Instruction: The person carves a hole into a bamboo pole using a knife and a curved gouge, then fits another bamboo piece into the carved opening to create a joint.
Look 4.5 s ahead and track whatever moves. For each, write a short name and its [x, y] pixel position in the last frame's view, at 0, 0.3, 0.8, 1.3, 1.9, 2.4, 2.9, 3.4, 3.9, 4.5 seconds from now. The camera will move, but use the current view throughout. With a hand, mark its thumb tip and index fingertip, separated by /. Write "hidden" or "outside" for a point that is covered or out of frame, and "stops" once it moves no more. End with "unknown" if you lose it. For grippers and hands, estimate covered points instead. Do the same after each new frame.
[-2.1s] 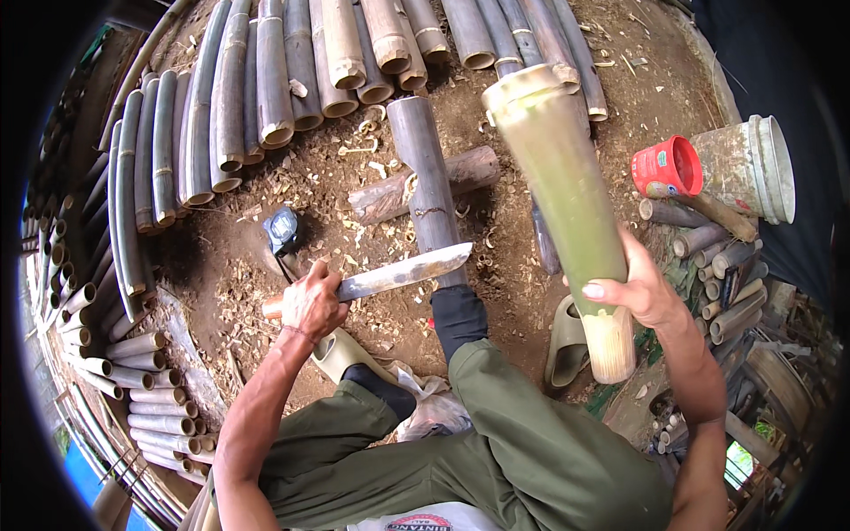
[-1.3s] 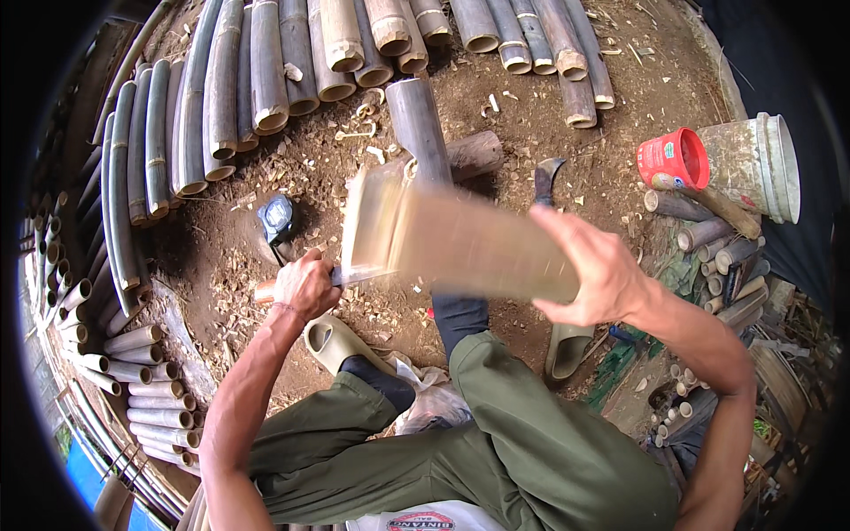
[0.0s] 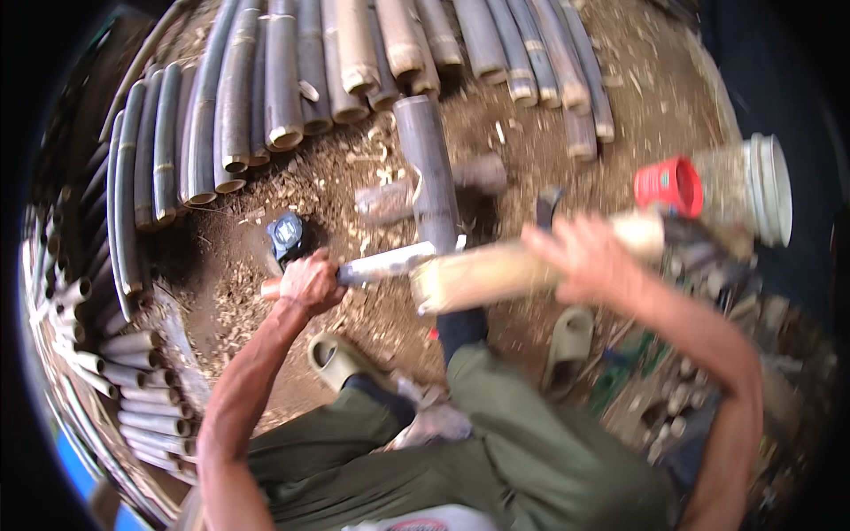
long straight knife with wooden handle: [365, 269] [368, 268] [368, 273] [367, 213] [368, 213] [362, 216] [375, 310] [368, 265] [367, 257] [364, 227]
green bamboo mallet: [531, 262] [517, 276] [536, 330] [618, 223] [518, 173] [491, 169] [551, 153] [492, 303] [523, 254] [504, 210]
left hand: [338, 288]/[332, 280] [337, 284]/[331, 275] [356, 286]/[331, 271] [347, 225]/[309, 235] [349, 225]/[323, 233] [350, 226]/[321, 234] [346, 294]/[340, 287] [342, 285]/[334, 268] [351, 272]/[334, 257] [359, 236]/[335, 241]
right hand: [551, 303]/[516, 262] [539, 282]/[505, 254] [571, 370]/[573, 307] [617, 313]/[625, 234] [526, 252]/[538, 163] [523, 233]/[530, 146] [553, 225]/[586, 136] [536, 301]/[496, 261] [550, 276]/[515, 226] [546, 279]/[539, 195]

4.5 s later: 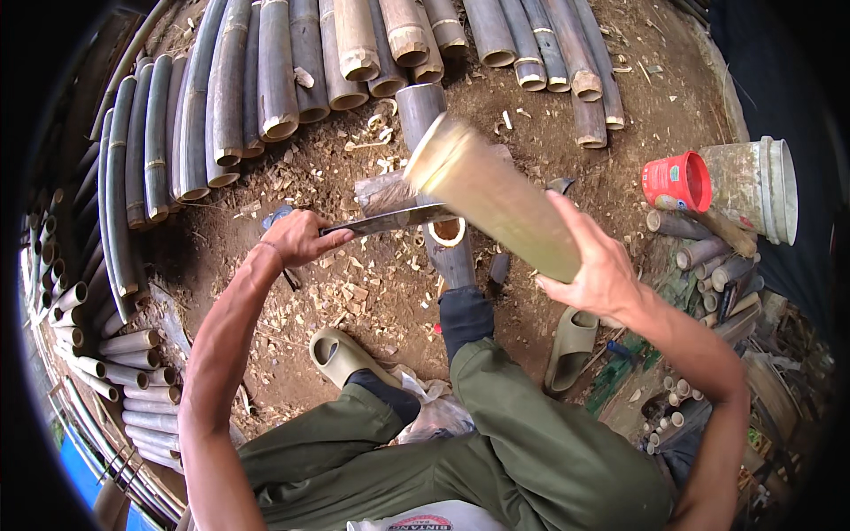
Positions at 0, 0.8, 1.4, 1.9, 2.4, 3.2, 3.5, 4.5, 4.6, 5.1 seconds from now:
long straight knife with wooden handle: [361, 226] [364, 259] [225, 229] [222, 218] [222, 241] stops
green bamboo mallet: [511, 212] [518, 288] [568, 360] [549, 373] stops
curved carving knife with dark handle: [559, 187] [559, 187] [559, 187] [559, 187] [559, 187] [559, 187] [559, 187] [532, 156] [520, 158] [457, 205]
small dark bamboo offcut: [498, 272] [498, 272] [498, 272] [498, 272] [763, 226] hidden hidden hidden hidden hidden
left hand: [356, 235]/[330, 239] [342, 279]/[329, 264] [240, 252]/[219, 259] [248, 239]/[221, 235] [446, 397]/[457, 359] [422, 382]/[430, 345] [442, 377]/[441, 350] [485, 244]/[530, 243] [487, 251]/[519, 246] [465, 273]/[470, 294]
right hand: [552, 281]/[547, 195] [559, 287]/[523, 249] [595, 378]/[582, 344] [506, 283]/[519, 256] [762, 234]/[751, 226] [579, 326]/[593, 315] [580, 278]/[599, 256] [526, 261]/[515, 241] [526, 272]/[515, 253] [469, 314]/[467, 275]

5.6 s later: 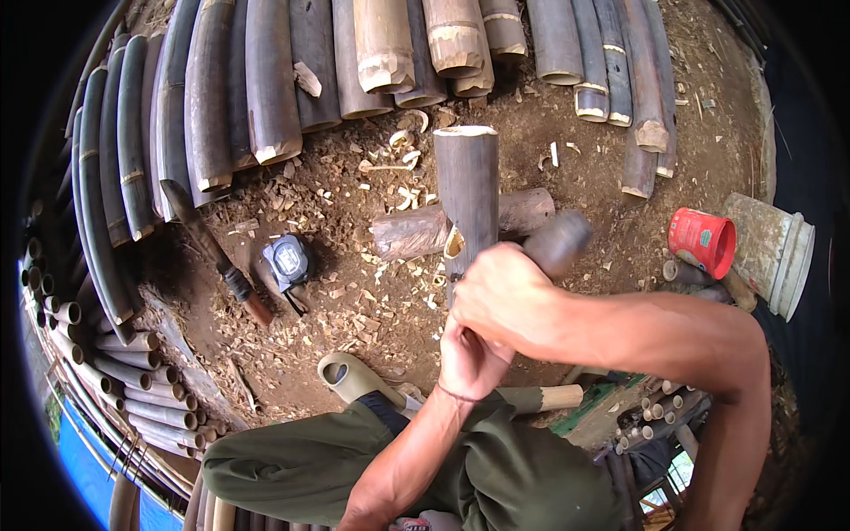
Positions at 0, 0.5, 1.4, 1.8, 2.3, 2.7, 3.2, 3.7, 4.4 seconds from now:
curved carving knife with dark handle: [525, 259] [481, 349] [436, 341] [461, 345] [483, 349] [426, 359] [484, 347] [435, 323] [530, 350]
left hand: [456, 294]/[494, 283] [462, 403]/[454, 366] [407, 373]/[396, 348] [456, 320]/[448, 317] [490, 392]/[472, 372] [387, 375]/[392, 360] [492, 389]/[472, 362] [408, 326]/[396, 318] [533, 376]/[493, 365]
right hand: [497, 314]/[502, 305] [479, 344]/[474, 349] [455, 316]/[432, 320] [483, 299]/[457, 298] [481, 330]/[476, 337] [450, 351]/[426, 345] [486, 331]/[482, 337] [463, 311]/[438, 302] [522, 357]/[520, 332]

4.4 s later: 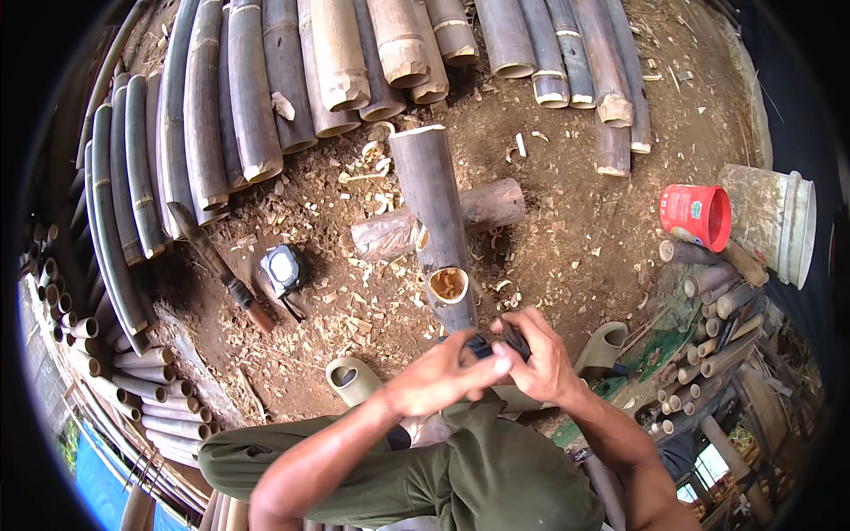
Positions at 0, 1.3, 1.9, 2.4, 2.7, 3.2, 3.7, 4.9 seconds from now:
curved carving knife with dark handle: [513, 340] [485, 343] [493, 342] [484, 349] [460, 349] [511, 312] [490, 220] hidden
left hand: [503, 360]/[475, 356] [474, 323]/[488, 340] [487, 315]/[505, 314] [473, 324]/[490, 333] [454, 319]/[448, 342] [499, 290]/[505, 289] [429, 278]/[463, 270] [446, 289]/[436, 288]
right hand: [500, 345]/[498, 320] [486, 357]/[485, 329] [503, 359]/[500, 326] [493, 366]/[481, 333] [451, 364]/[453, 328] [512, 325]/[509, 302] [469, 279]/[475, 272] [478, 285]/[455, 277]

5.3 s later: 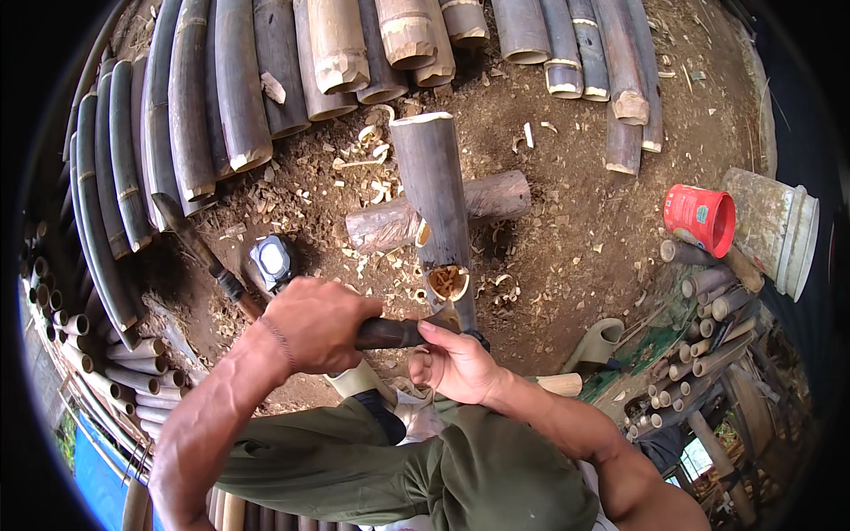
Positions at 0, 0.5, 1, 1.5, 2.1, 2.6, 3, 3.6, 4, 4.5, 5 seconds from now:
curved carving knife with dark handle: [389, 333] [455, 349] [407, 357] [433, 357] [467, 342] [392, 325] [386, 217] [506, 331] [494, 334] [471, 340] [489, 214]
left hand: [349, 340]/[351, 324] [458, 379]/[444, 366] [368, 367]/[372, 358] [394, 367]/[398, 358] [479, 380]/[462, 356] [363, 337]/[357, 328] [435, 265]/[419, 267] [494, 361]/[512, 338] [479, 312]/[498, 330] [469, 311]/[460, 338] [423, 279]/[464, 288]
right hand: [430, 323]/[405, 323] [449, 322]/[447, 330] [427, 337]/[405, 335] [451, 339]/[437, 335] [462, 318]/[459, 324] [400, 311]/[388, 310] [464, 276]/[437, 275] [510, 352]/[509, 314] [502, 352]/[499, 326] [467, 354]/[469, 321] [466, 283]/[475, 273]

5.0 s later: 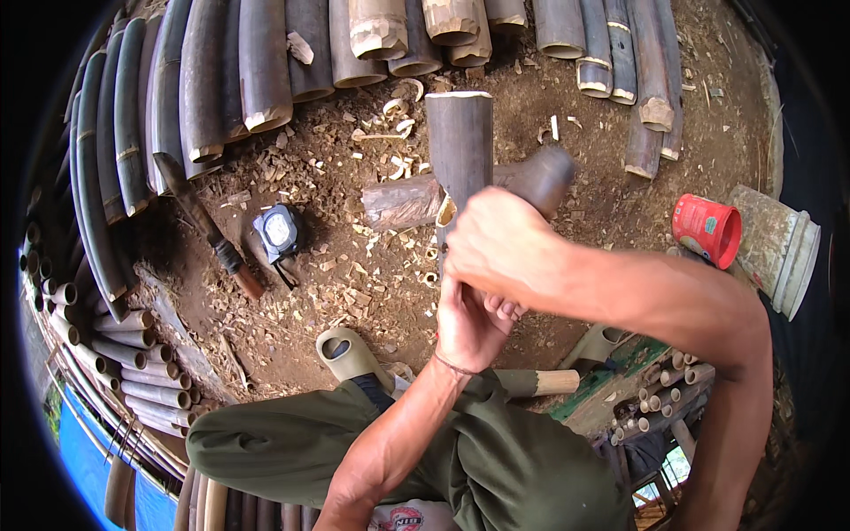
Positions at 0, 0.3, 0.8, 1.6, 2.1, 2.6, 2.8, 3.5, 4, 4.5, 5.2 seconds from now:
curved carving knife with dark handle: [521, 199] [524, 305] [414, 337] [533, 331] [545, 295] [502, 325] [475, 333] [529, 324] [479, 335] [469, 331] [550, 227]
left hand: [445, 259]/[488, 272] [534, 381]/[512, 324] [380, 366]/[385, 337] [538, 395]/[535, 322] [509, 283]/[548, 297] [490, 305]/[497, 345] [472, 312]/[461, 331] [500, 296]/[528, 290] [469, 304]/[477, 335] [470, 295]/[451, 329] [450, 259]/[485, 254]
right hand: [490, 267]/[501, 258] [510, 310]/[521, 304] [445, 321]/[424, 322] [506, 354]/[524, 301] [554, 312]/[555, 286] [499, 337]/[485, 313] [460, 344]/[463, 321] [534, 333]/[531, 307] [477, 352]/[477, 319] [464, 347]/[469, 299] [491, 277]/[501, 275]

